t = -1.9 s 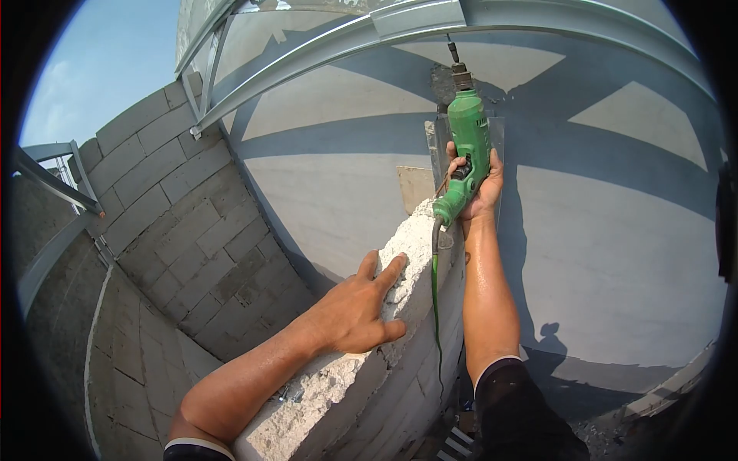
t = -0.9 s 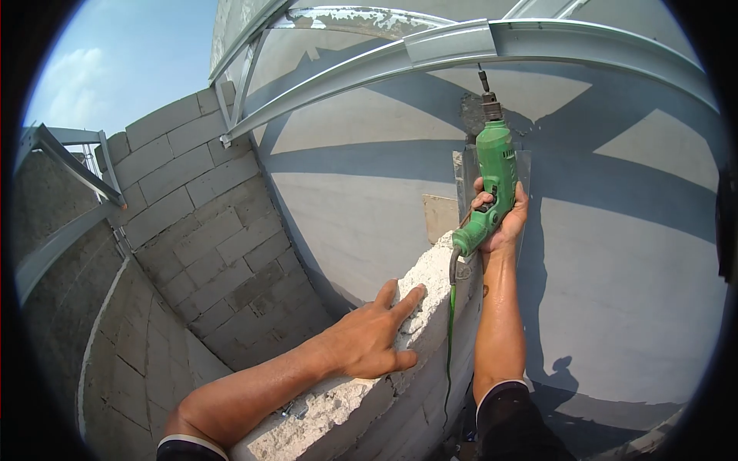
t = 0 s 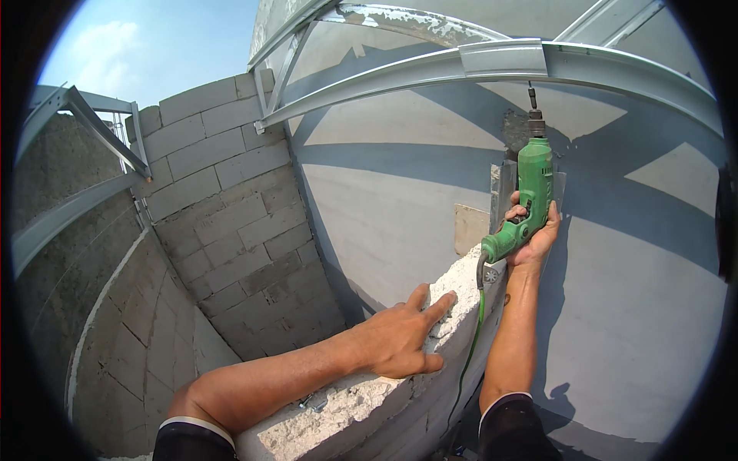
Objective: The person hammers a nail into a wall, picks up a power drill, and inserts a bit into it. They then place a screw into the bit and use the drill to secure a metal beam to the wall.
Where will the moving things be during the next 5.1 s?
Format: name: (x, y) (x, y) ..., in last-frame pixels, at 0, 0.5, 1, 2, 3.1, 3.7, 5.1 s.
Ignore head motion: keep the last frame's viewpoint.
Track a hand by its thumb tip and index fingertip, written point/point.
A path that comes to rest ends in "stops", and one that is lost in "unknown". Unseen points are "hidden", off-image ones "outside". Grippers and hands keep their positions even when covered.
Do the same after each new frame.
green corded power drill: (535, 183) (535, 183) (537, 181) outside hidden hidden outside
small metal screw: hidden hidden hidden hidden hidden (308, 400) outside
left hand: (430, 361)/(445, 293) (430, 363)/(445, 294) (431, 360)/(445, 291) (434, 358)/(447, 291) (322, 400)/(325, 375) (307, 407)/(305, 395) outside/(310, 452)

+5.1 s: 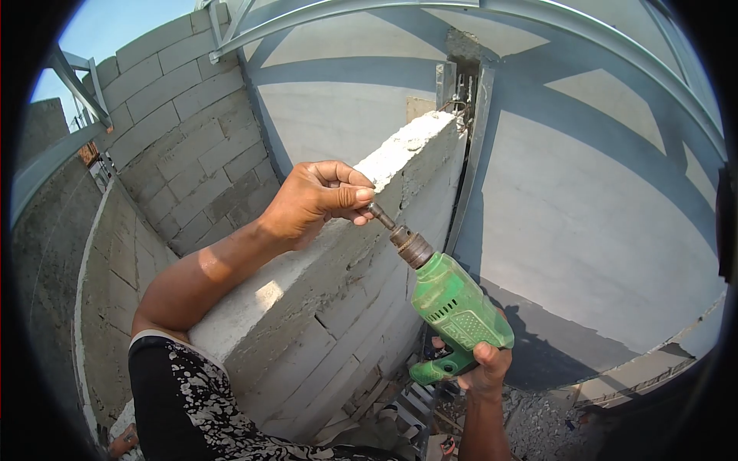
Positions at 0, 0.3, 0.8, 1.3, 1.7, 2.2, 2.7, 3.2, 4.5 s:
green corded power drill: (459, 311) (458, 304) (418, 243) (410, 241) (402, 223) (427, 234) (498, 266) (526, 292) (521, 278)
small metal screw: (364, 201) (373, 186) (335, 113) (325, 110) (299, 115) (419, 102) (533, 151) hidden (577, 181)
left hand: (367, 190)/(365, 189) (369, 185)/(375, 174) (406, 242)/(403, 197) (405, 245)/(398, 191) (404, 232)/(386, 179) (380, 169)/(377, 176) (345, 184)/(339, 185) (332, 183)/(322, 178) (335, 406)/(421, 370)
right hand: (483, 344)/(470, 301) (486, 336)/(467, 294) (470, 269)/(415, 244) (456, 279)/(400, 246) (378, 285)/(415, 248) (404, 289)/(419, 258) (465, 318)/(476, 294) (493, 342)/(502, 319) (490, 327)/(494, 306)

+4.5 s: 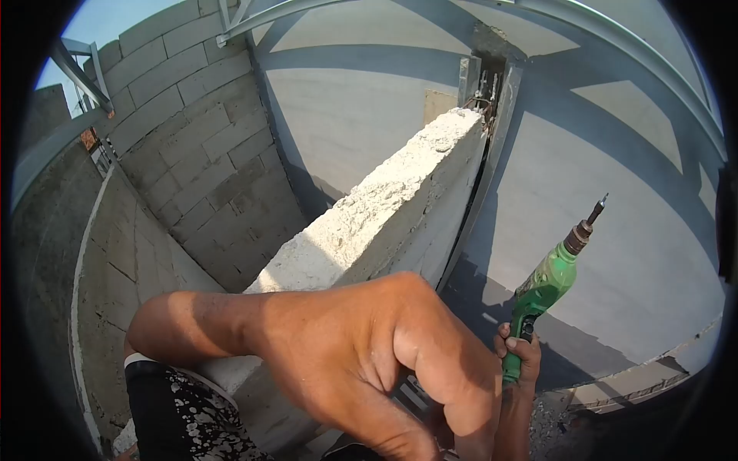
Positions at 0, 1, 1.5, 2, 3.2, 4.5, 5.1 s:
green corded power drill: (542, 290) (546, 161) (505, 86) (487, 78) (451, 70) (461, 74) (465, 70)
small metal screw: (604, 198) (562, 64) (515, 12) (487, 8) (441, 4) (460, 14) (464, 9)
left hand: outside/(498, 426) (469, 133)/(464, 115) (469, 108)/(464, 96) (491, 101)/(459, 82) (466, 77)/(444, 70) (474, 83)/(451, 71) (479, 78)/(458, 73)
right hand: (509, 339)/(513, 316) (535, 207)/(532, 195) (510, 119)/(495, 118) (495, 108)/(485, 112) (441, 142)/(428, 139) (484, 126)/(492, 99) (488, 125)/(493, 105)

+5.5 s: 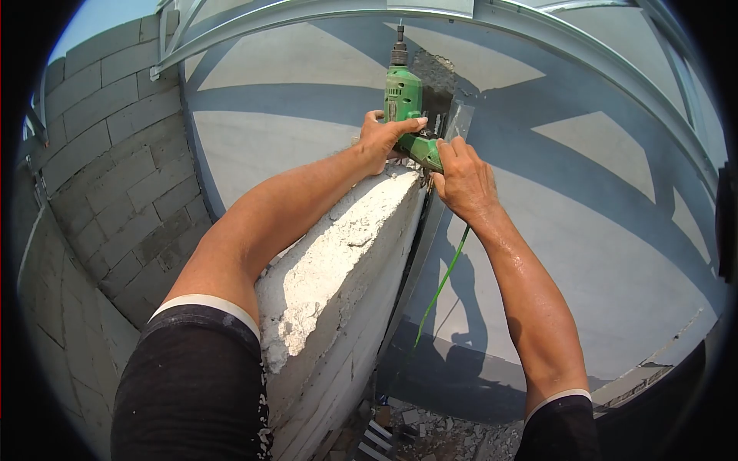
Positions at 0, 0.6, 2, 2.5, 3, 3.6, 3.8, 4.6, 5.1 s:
right hand: (437, 174)/(442, 152) (437, 169)/(442, 151) (425, 168)/(431, 143) (426, 163)/(429, 146) (425, 164)/(426, 145) (423, 164)/(426, 141) (419, 169)/(424, 139) (426, 163)/(428, 141) (432, 162)/(435, 140)

